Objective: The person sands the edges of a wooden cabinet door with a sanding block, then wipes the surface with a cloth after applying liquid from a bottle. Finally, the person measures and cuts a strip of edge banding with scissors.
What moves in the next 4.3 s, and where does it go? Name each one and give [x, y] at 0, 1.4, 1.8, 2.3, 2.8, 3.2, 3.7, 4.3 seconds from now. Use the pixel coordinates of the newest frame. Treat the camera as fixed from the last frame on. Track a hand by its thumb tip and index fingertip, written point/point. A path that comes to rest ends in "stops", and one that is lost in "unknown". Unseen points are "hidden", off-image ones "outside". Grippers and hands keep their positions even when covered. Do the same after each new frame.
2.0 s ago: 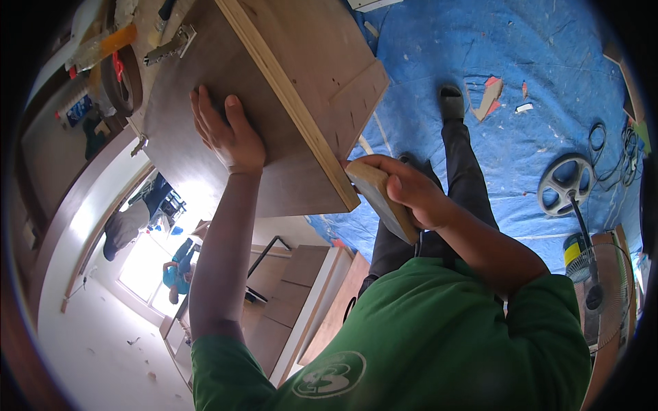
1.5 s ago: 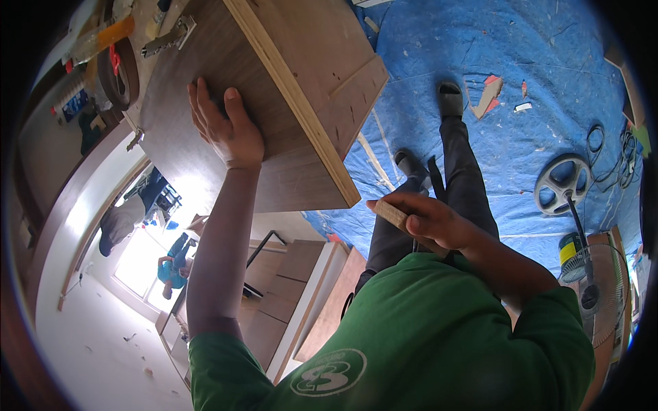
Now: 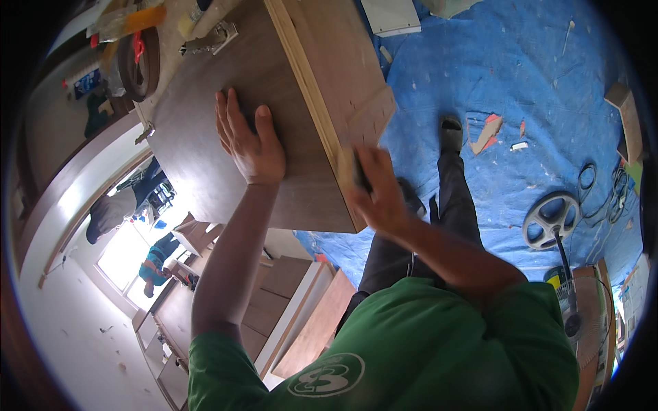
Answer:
wooden sanding block: [353, 173] [308, 104] [381, 242] [529, 200] [550, 205] [525, 100] [156, 10] [176, 33]
left hand: [262, 107]/[230, 91] [269, 102]/[235, 85] [270, 98]/[236, 83] [321, 108]/[274, 82] [339, 238]/[339, 246] [378, 232]/[374, 221] [440, 227]/[434, 220] [500, 211]/[498, 209]
right hand: [340, 192]/[354, 139] [310, 137]/[304, 80] [372, 255]/[359, 222] [512, 183]/[523, 167] [534, 186]/[539, 181] [501, 106]/[516, 70] [181, 13]/[154, 2] [193, 55]/[175, 54]

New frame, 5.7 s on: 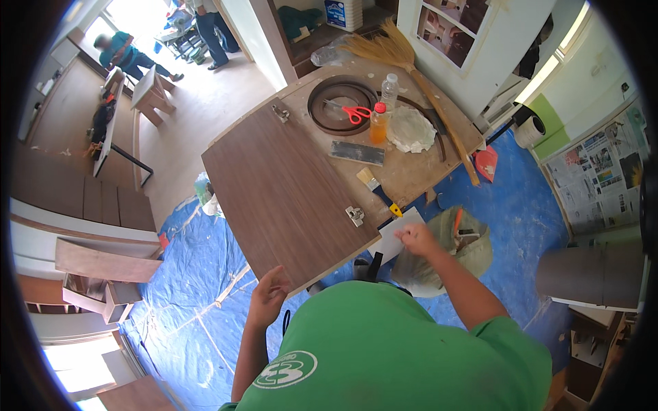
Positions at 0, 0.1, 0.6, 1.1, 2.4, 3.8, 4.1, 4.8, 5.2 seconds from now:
round white cloth pad: [410, 129] [410, 129] [412, 127] [459, 104] [238, 300] hidden hidden [242, 326] [241, 326]
clear plastic bottle with white cap: [390, 91] [390, 91] [390, 91] [390, 91] [390, 91] [322, 199] [318, 204] [304, 197] [317, 189]
left hand: [285, 287]/[281, 269] [280, 291]/[274, 272] [251, 330]/[247, 323] [267, 346]/[263, 346] [255, 301]/[236, 283] unknown
right hand: [397, 233]/[403, 238] [401, 209]/[403, 212] [414, 141]/[416, 140] [470, 80]/[472, 83] [405, 103]/[414, 89] [339, 203]/[328, 186] [337, 206]/[326, 190] [327, 197]/[319, 181] [342, 189]/[336, 171]

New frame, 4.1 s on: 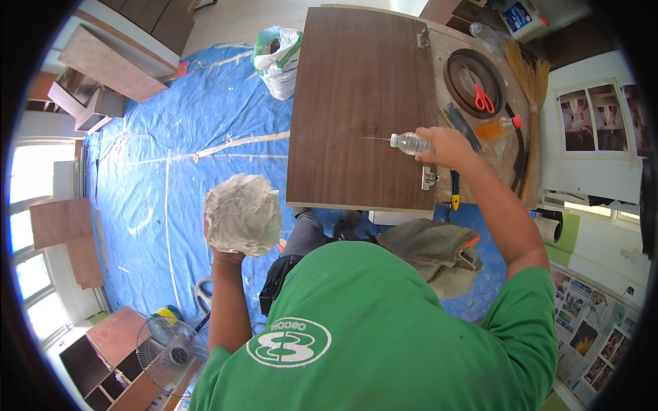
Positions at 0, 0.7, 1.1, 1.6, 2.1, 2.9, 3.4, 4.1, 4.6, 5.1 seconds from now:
round white cloth pad: hidden [245, 213] [244, 213] [278, 181] [325, 129] [336, 155] [385, 117] [334, 157] [317, 138] [301, 96]
clear plastic bottle with white cap: [413, 144] [411, 129] [430, 133] [483, 147] [515, 166] stops
right hand: [421, 158]/[421, 137] [419, 143]/[421, 124] [435, 149]/[440, 129] [472, 149]/[480, 134] [510, 159]/[521, 159] [474, 216]/[487, 210] [448, 232]/[458, 217] [429, 230]/[434, 219] [439, 236]/[443, 224] [423, 246]/[423, 237]

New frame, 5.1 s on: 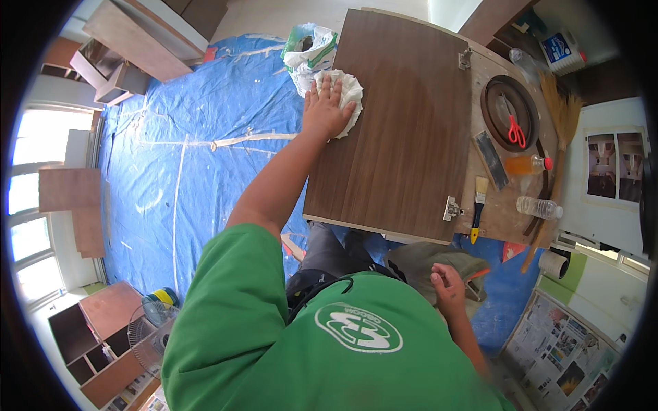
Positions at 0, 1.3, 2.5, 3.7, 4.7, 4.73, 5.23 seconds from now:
round white cloth pad: [334, 103] [371, 31] [373, 22] [431, 46] [428, 52] [431, 50] [429, 42]
left hand: [353, 111]/[338, 85] [394, 40]/[387, 18] [391, 37]/[396, 18] [447, 63]/[457, 53] [444, 68]/[453, 55] [445, 64]/[454, 52] [443, 53]/[449, 42]
right hand: [435, 276]/[436, 267] [410, 198]/[433, 185] [403, 194]/[432, 184] stops

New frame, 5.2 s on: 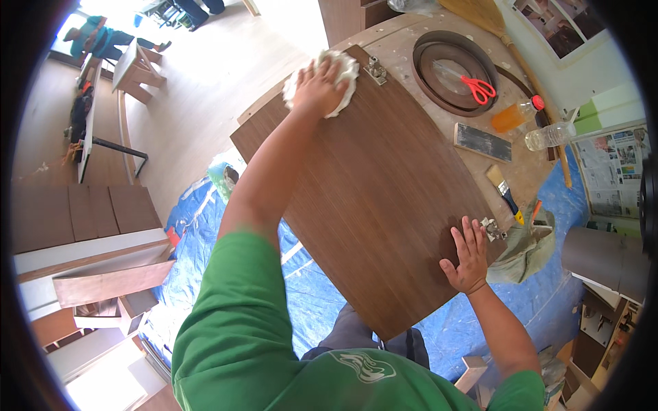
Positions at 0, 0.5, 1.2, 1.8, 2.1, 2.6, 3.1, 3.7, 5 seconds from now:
round white cloth pad: [322, 83] [287, 166] [362, 253] [436, 179] [418, 208] [444, 212] [443, 190] [341, 227] [464, 271]
left hand: [346, 81]/[336, 61] [310, 161]/[295, 136] [386, 253]/[376, 226] [445, 179]/[440, 148] [434, 221]/[441, 189] [458, 223]/[467, 194] [463, 205]/[471, 180] [366, 217]/[346, 193] [474, 284]/[474, 251]
right hand: [442, 260]/[456, 228] [442, 260]/[455, 228] [535, 349]/[526, 330] [586, 365]/[587, 347] [542, 288]/[540, 281] [494, 314]/[493, 309] [496, 319]/[496, 314] [495, 329]/[495, 328] [494, 319]/[495, 317]

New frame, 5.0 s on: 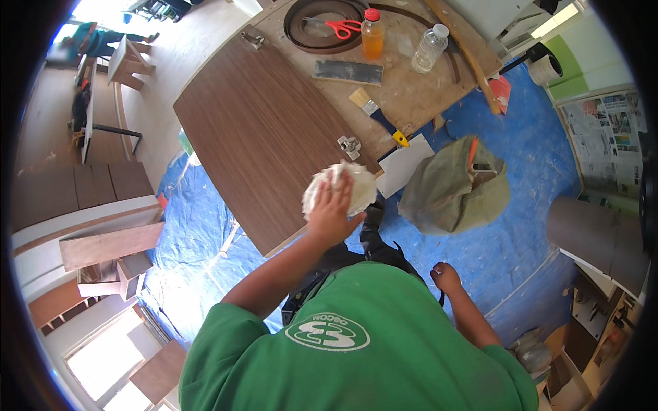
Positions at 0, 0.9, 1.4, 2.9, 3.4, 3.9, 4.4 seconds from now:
round white cloth pad: [339, 193] [314, 131] [280, 206] [253, 184] [268, 212] [254, 223] [257, 220]
left hand: [360, 211]/[347, 173] [339, 140]/[333, 113] [300, 206]/[279, 183] [276, 176]/[250, 163] [296, 205]/[269, 186] [276, 228]/[244, 207] [273, 220]/[238, 207]
right hand: [432, 272]/[435, 270] [435, 280]/[437, 278] [434, 264]/[437, 262] [446, 250]/[448, 248] [444, 240]/[445, 239] [438, 249]/[440, 247] [433, 239]/[435, 234]

